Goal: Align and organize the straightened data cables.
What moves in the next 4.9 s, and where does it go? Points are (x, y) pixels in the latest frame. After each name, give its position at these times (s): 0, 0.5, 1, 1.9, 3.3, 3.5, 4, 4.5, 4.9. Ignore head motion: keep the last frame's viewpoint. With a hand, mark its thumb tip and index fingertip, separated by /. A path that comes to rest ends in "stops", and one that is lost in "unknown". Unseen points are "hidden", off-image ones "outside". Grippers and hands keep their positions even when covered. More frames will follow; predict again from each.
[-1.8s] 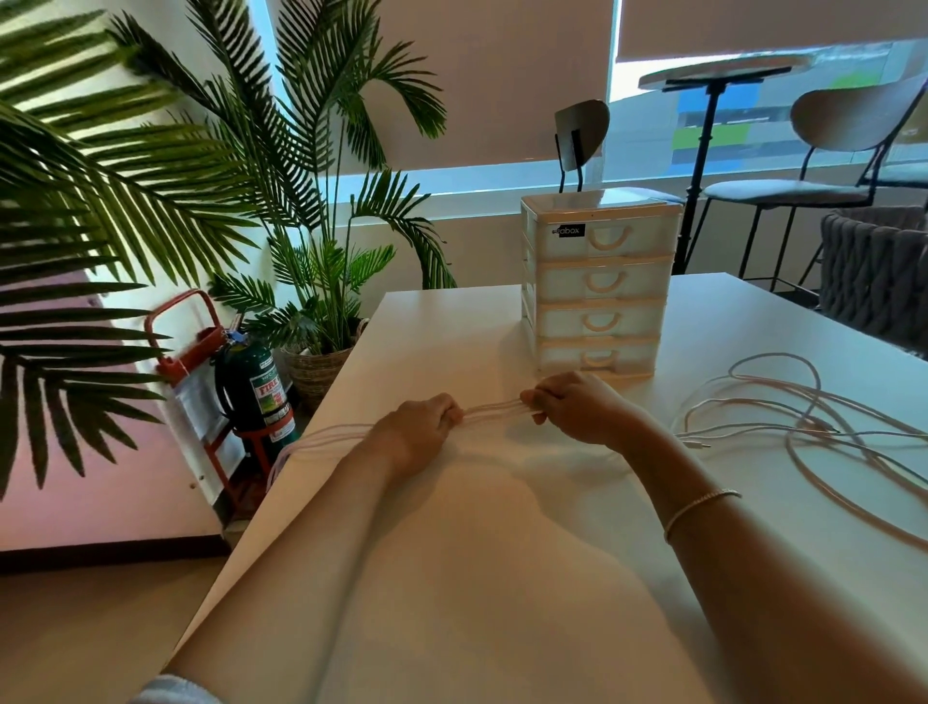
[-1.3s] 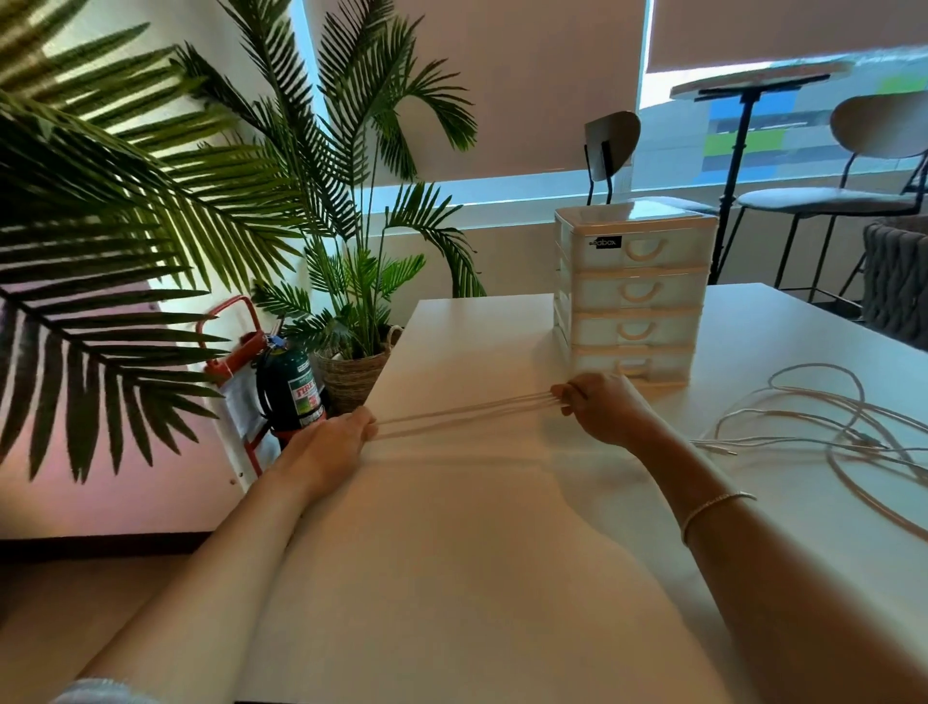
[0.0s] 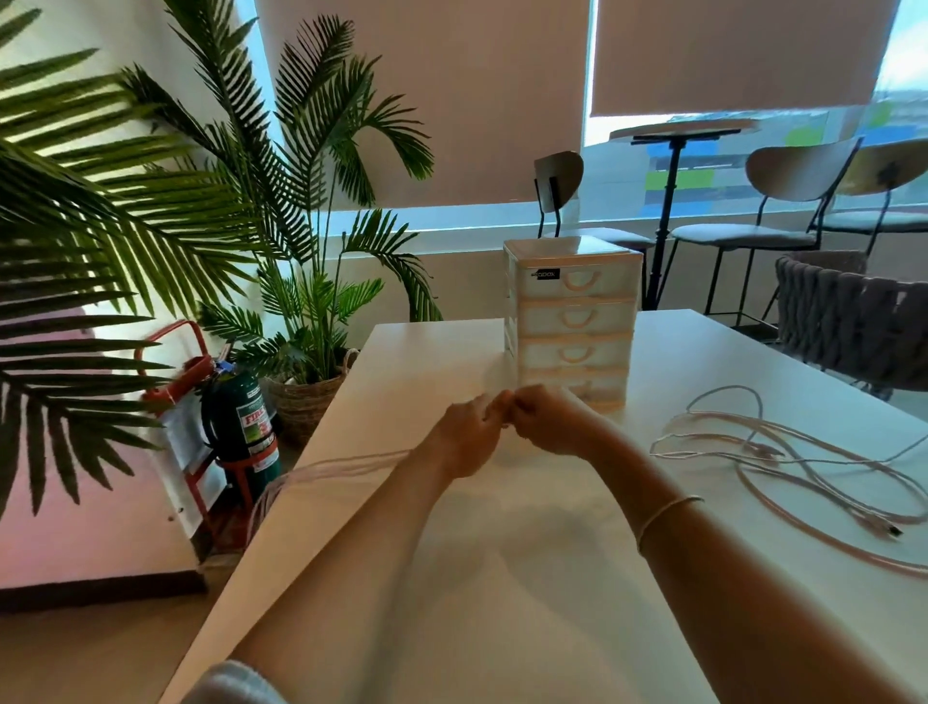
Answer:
bundle of white and pink data cables: (508, 414) (524, 447) (480, 444) (487, 454) (469, 446) (477, 443) (452, 446) (438, 428) (444, 424)
left hand: (508, 389)/(510, 413) (472, 436)/(461, 452) (469, 434)/(458, 451) (474, 435)/(467, 457) (459, 420)/(456, 441) (465, 427)/(462, 451) (381, 445)/(375, 454) (310, 441)/(306, 452) (338, 441)/(332, 426)
right hand: (505, 401)/(505, 421) (605, 442)/(605, 456) (488, 427)/(498, 441) (511, 454)/(489, 464) (479, 431)/(483, 450) (488, 420)/(484, 434) (483, 424)/(493, 445) (512, 398)/(513, 415) (512, 389)/(513, 407)

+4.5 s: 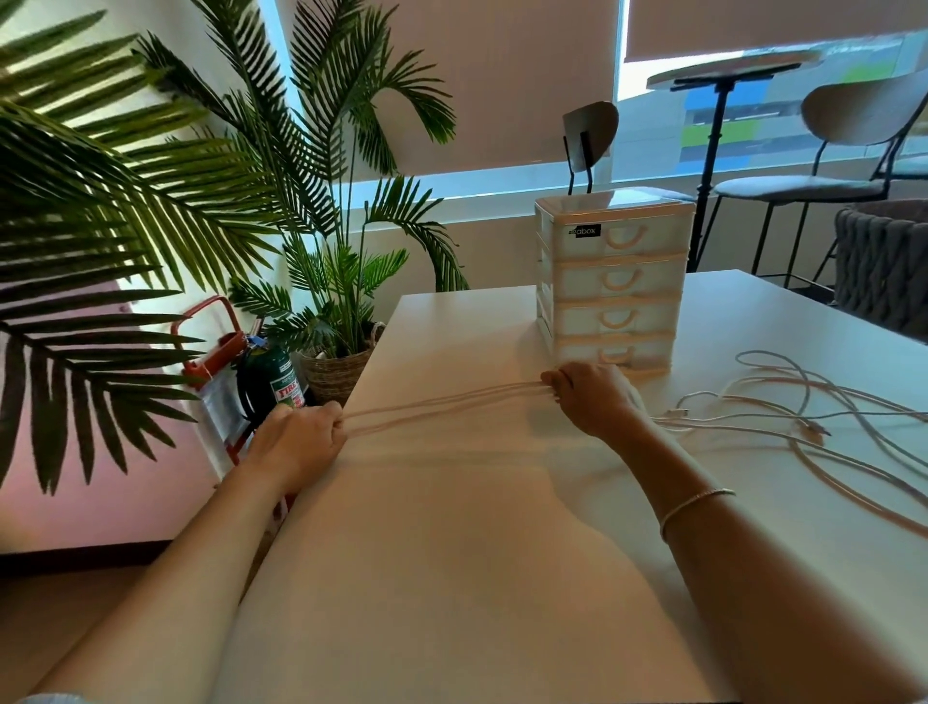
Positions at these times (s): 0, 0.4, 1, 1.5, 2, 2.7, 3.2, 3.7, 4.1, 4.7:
bundle of white and pink data cables: (471, 398) (477, 394) (514, 386) (479, 394) (468, 396) (504, 379) (466, 383) (459, 391) (502, 377) (533, 407)
left hand: (342, 412)/(338, 424) (369, 413)/(363, 397) (474, 404)/(489, 393) (383, 423)/(404, 400) (293, 431)/(294, 421) (490, 391)/(488, 400) (328, 440)/(338, 444) (272, 434)/(269, 427) (442, 369)/(451, 358) (526, 376)/(509, 400)
right hand: (549, 366)/(550, 384) (549, 357)/(550, 376) (549, 362)/(553, 382) (549, 362)/(555, 385) (553, 356)/(560, 380) (529, 346)/(537, 369) (564, 321)/(575, 346) (574, 330)/(585, 359) (575, 331)/(582, 355) (548, 406)/(547, 426)

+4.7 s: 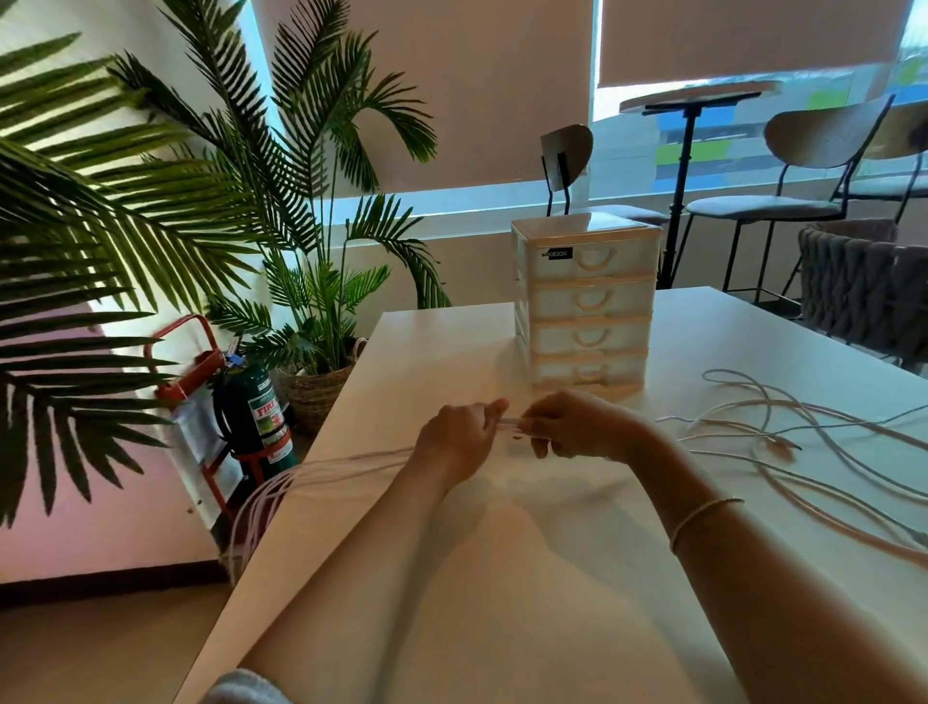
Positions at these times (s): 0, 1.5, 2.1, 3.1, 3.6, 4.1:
bundle of white and pink data cables: (509, 427) (485, 432) (492, 437) (532, 434) (531, 430) (497, 434)
left hand: (502, 396)/(485, 419) (464, 393)/(449, 413) (461, 416)/(445, 441) (532, 405)/(518, 437) (472, 401)/(453, 421) (477, 404)/(459, 422)
right hand: (523, 426)/(523, 446) (503, 434)/(505, 453) (522, 423)/(521, 442) (535, 425)/(533, 444) (609, 406)/(598, 420) (513, 432)/(513, 435)

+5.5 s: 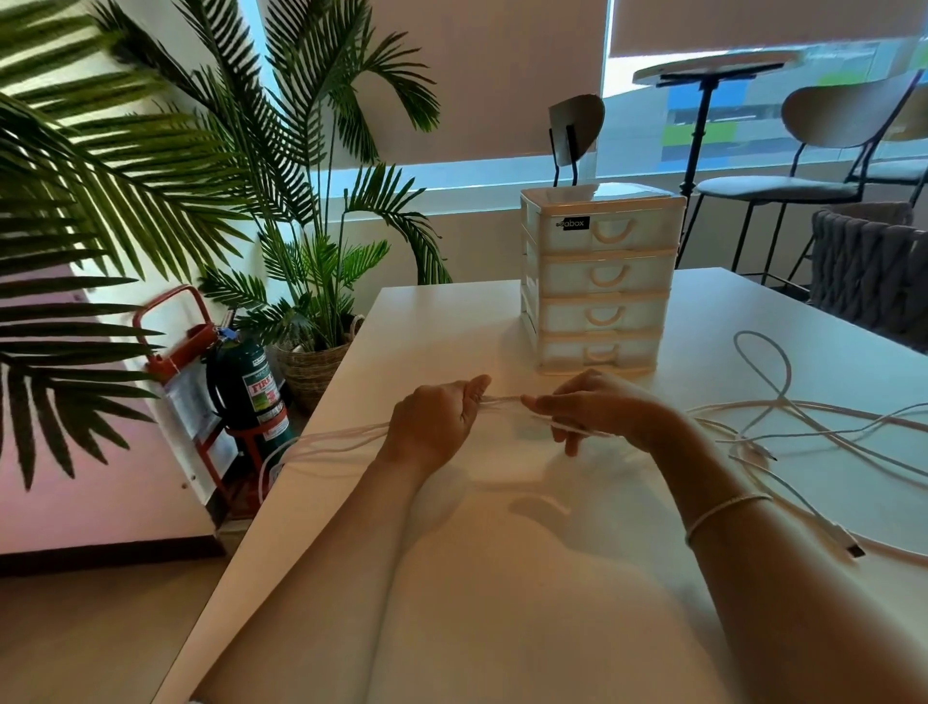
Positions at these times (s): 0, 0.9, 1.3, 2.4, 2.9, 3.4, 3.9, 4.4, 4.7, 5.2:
bundle of white and pink data cables: (503, 404) (504, 405) (502, 405) (509, 398) (501, 413) (505, 409) (513, 410) (507, 398) (506, 397) (529, 422)
left hand: (485, 374)/(467, 392) (487, 377)/(469, 392) (493, 377)/(480, 385) (490, 364)/(478, 386) (489, 375)/(475, 386) (499, 376)/(485, 386) (487, 371)/(474, 376) (491, 364)/(479, 371) (476, 360)/(467, 376) (519, 407)/(497, 425)
right hand: (519, 400)/(546, 432) (525, 399)/(520, 395) (501, 376)/(515, 409) (520, 362)/(543, 393) (517, 406)/(521, 426) (510, 411)/(524, 416) (542, 391)/(551, 403) (520, 340)/(541, 389) (520, 353)/(549, 401) (536, 360)/(553, 392)

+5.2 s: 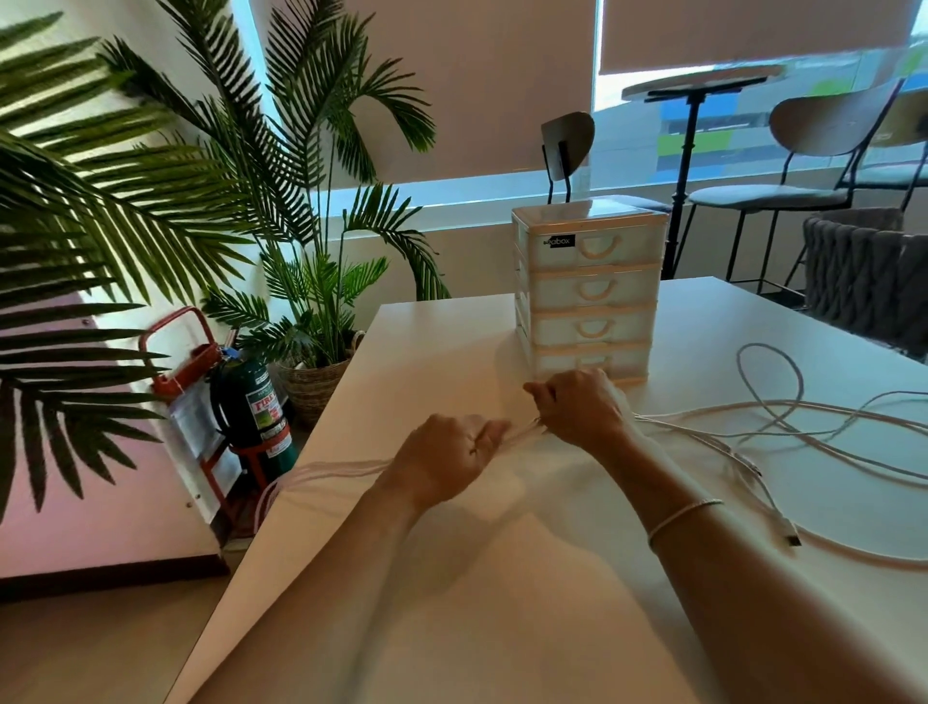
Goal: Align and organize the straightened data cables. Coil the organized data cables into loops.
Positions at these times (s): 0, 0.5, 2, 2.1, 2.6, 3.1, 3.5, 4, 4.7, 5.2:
bundle of white and pink data cables: (521, 434) (467, 434) (552, 396) (551, 397) (532, 409) (543, 373) (522, 350) (502, 347) (473, 327) (494, 364)
left hand: (509, 420)/(490, 438) (387, 406)/(373, 432) (537, 360)/(523, 383) (532, 364)/(515, 388) (524, 375)/(513, 405) (550, 324)/(549, 392) (464, 281)/(445, 335) (437, 273)/(421, 316) (452, 258)/(439, 306) (433, 283)/(422, 322)
right hand: (526, 374)/(544, 404) (533, 386)/(559, 418) (555, 361)/(575, 405) (561, 357)/(580, 399) (544, 357)/(558, 391) (546, 324)/(554, 371) (578, 357)/(605, 399) (672, 367)/(684, 400) (492, 342)/(481, 361) (561, 408)/(540, 419)

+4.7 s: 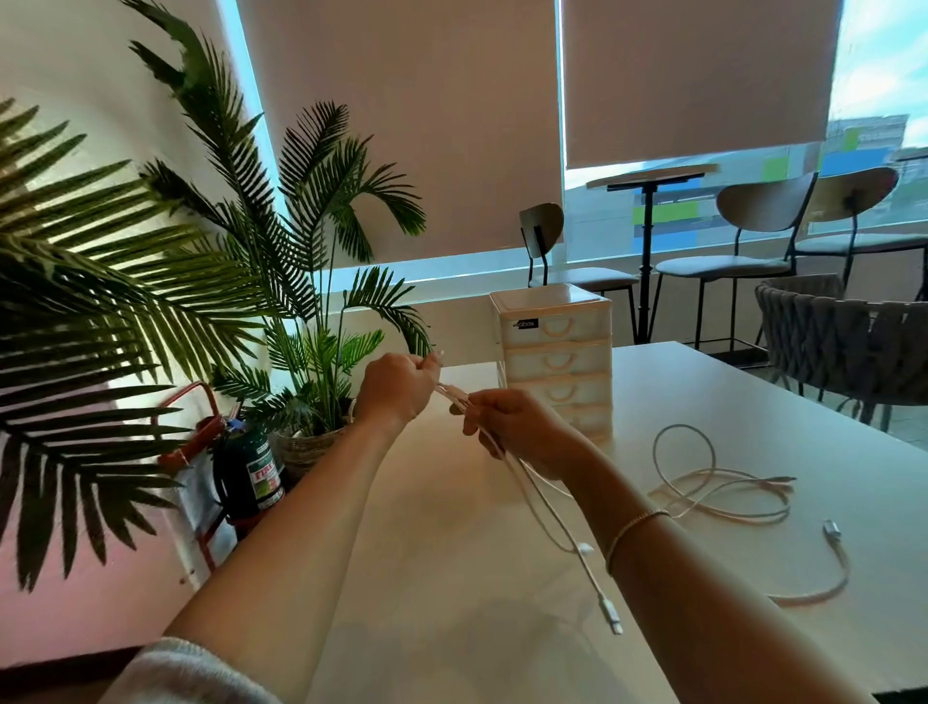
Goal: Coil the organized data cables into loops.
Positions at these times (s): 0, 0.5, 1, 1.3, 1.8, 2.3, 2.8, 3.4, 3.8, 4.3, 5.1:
bundle of white and pink data cables: (454, 398) (472, 427) (473, 435) (471, 426) (472, 427) (462, 410) (451, 374) (453, 386) (453, 393) (441, 389) (482, 376)
left hand: (437, 344)/(427, 381) (422, 363)/(414, 394) (400, 362)/(389, 392) (391, 358)/(382, 387) (390, 356)/(378, 382) (381, 356)/(361, 391) (428, 339)/(426, 375) (463, 374)/(466, 383) (443, 370)/(449, 380) (419, 364)/(410, 381) (471, 343)/(463, 362)
right hand: (469, 410)/(460, 425) (527, 462)/(510, 471) (558, 481)/(536, 488) (542, 454)/(558, 479) (568, 471)/(555, 483) (590, 436)/(588, 456) (553, 416)/(553, 422) (470, 389)/(460, 378) (517, 408)/(510, 418) (619, 385)/(617, 391) (501, 381)/(515, 389)

